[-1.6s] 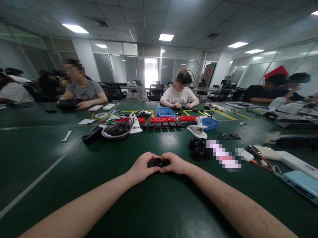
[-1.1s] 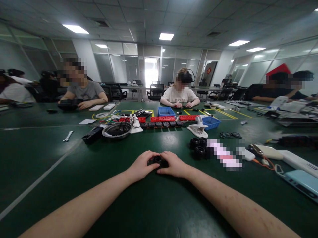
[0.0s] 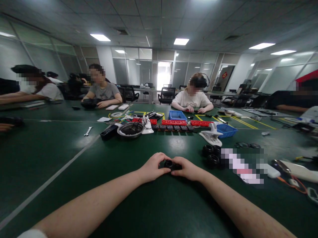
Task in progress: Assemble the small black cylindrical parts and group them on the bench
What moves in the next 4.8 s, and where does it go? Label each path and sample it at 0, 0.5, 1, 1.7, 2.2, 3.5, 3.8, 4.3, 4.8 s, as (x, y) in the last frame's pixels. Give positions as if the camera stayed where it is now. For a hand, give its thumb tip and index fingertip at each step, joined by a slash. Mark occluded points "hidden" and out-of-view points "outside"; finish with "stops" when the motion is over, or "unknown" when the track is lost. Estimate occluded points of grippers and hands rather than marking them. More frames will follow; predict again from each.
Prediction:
right hand: (172, 174)/(169, 167) (167, 170)/(173, 168) (169, 175)/(171, 168) (169, 175)/(172, 169) (172, 176)/(170, 171) (169, 176)/(168, 167) (170, 177)/(172, 171) (171, 175)/(169, 169) (167, 171)/(172, 166)

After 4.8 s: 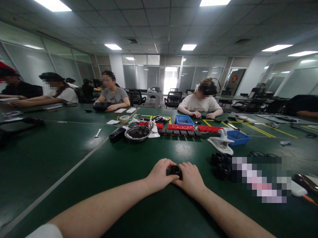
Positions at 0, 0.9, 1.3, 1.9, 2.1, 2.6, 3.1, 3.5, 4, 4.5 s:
right hand: (173, 178)/(178, 173) (174, 185)/(176, 174) (176, 187)/(177, 178) (176, 186)/(177, 178) (172, 181)/(177, 177) (177, 184)/(176, 178) (175, 186)/(173, 173) (174, 180)/(178, 175) (178, 182)/(177, 176) (174, 180)/(175, 171)

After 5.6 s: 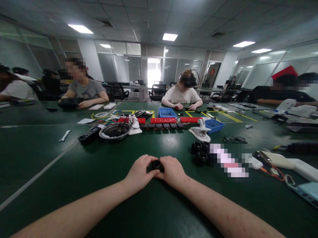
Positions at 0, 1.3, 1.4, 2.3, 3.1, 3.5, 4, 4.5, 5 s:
small black cylindrical part: (156, 165) (157, 171) (157, 172) (158, 173) (156, 173) stops
left hand: (157, 172)/(159, 164) (157, 178)/(162, 168) (158, 179)/(161, 169) (158, 179)/(158, 171) (157, 180)/(158, 170) (159, 181)/(159, 169) (157, 180)/(159, 167) (160, 183)/(158, 170) (158, 181)/(158, 167)
right hand: (153, 174)/(161, 168) (161, 181)/(162, 175) (158, 184)/(161, 175) (156, 183)/(161, 173) (154, 181)/(159, 173) (158, 183)/(157, 175) (156, 182)/(155, 169) (157, 183)/(159, 175) (157, 181)/(156, 173)

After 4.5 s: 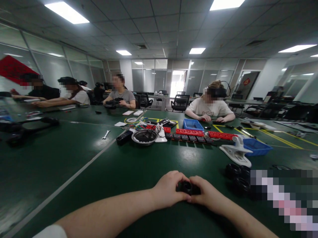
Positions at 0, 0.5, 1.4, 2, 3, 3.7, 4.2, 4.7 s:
left hand: (191, 202)/(189, 185) (189, 197)/(188, 182) (189, 196)/(188, 182) (189, 199)/(186, 184) (188, 198)/(187, 183) (189, 198)/(192, 184) (187, 193)/(192, 180) (188, 191)/(188, 181)
right hand: (186, 200)/(187, 191) (186, 198)/(185, 188) (184, 195)/(185, 186) (183, 197)/(187, 190) (182, 199)/(187, 187) (190, 198)/(188, 193) (186, 199)/(183, 184) (182, 197)/(189, 187)

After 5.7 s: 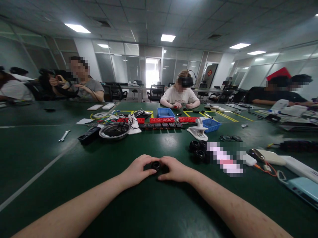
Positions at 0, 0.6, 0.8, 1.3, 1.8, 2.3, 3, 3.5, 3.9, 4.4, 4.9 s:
left hand: (155, 171)/(162, 161) (157, 174)/(159, 163) (156, 173)/(162, 162) (156, 176)/(160, 164) (155, 175)/(158, 163) (158, 178)/(156, 166) (157, 178)/(156, 166) (155, 174)/(157, 163) (156, 176)/(155, 166) (154, 174)/(158, 163) (156, 175)/(154, 165)
right hand: (159, 180)/(159, 168) (152, 181)/(158, 168) (156, 179)/(155, 166) (157, 180)/(158, 171) (156, 178)/(156, 170) (155, 180)/(159, 170) (156, 179)/(160, 173) (156, 179)/(153, 168) (153, 178)/(160, 171) (159, 177)/(157, 172) (153, 178)/(160, 170)

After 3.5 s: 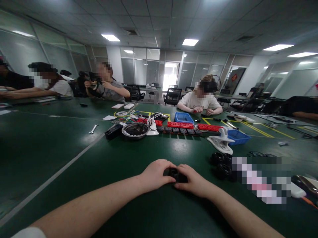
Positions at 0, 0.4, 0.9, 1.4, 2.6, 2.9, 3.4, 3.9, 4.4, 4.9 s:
left hand: (175, 182)/(177, 170) (176, 184)/(174, 172) (174, 181)/(178, 171) (175, 183)/(174, 172) (163, 152)/(163, 161) (167, 158)/(164, 143) (167, 166)/(162, 153) (168, 166)/(161, 153) (163, 166)/(161, 156) (161, 168)/(159, 160)
right hand: (175, 187)/(172, 174) (171, 185)/(178, 179) (178, 186)/(176, 180) (171, 185)/(179, 178) (190, 163)/(189, 175) (186, 163)/(186, 151) (178, 167)/(183, 156) (178, 167)/(189, 153) (179, 167)/(186, 160) (188, 165)/(195, 153)

